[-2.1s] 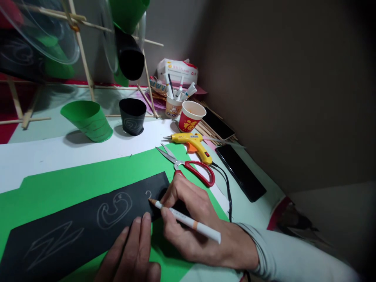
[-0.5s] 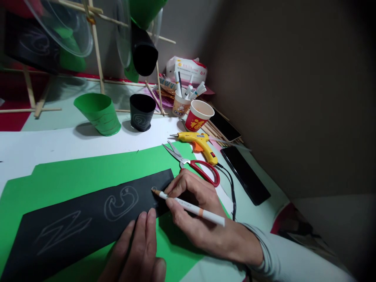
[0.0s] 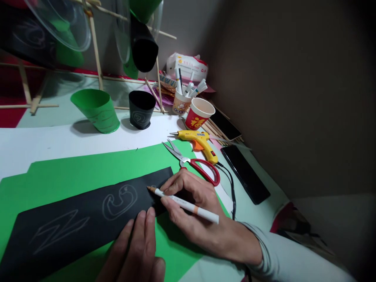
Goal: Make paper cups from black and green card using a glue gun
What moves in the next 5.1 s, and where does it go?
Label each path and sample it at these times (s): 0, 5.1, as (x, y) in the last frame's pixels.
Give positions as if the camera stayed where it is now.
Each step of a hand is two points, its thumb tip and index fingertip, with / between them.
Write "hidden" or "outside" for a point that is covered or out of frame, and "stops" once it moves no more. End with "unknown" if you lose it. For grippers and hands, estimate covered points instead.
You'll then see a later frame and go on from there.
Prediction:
white marker pen: (183, 204) (201, 205)
right hand: (164, 201)/(167, 206) (185, 201)/(194, 206)

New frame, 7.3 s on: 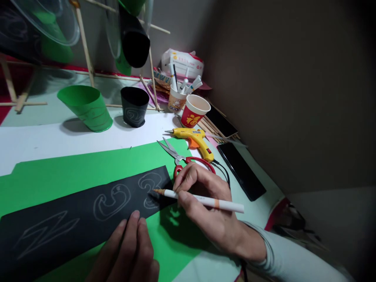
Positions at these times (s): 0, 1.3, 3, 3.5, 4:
black card strip: (87, 216) (84, 216) (94, 217) (108, 244) (108, 244)
white marker pen: (198, 200) (186, 212) (203, 167) (225, 159) (208, 191)
right hand: (178, 194)/(187, 205) (165, 207)/(179, 215) (191, 155)/(199, 169) (228, 134)/(217, 159) (191, 191)/(187, 188)

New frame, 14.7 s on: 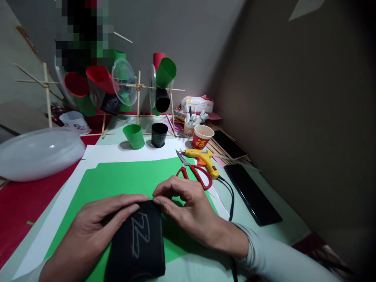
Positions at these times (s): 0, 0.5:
black card strip: (139, 243) (124, 241)
left hand: (140, 205)/(145, 203) (137, 196)/(139, 192)
right hand: (152, 198)/(153, 201) (156, 197)/(136, 198)

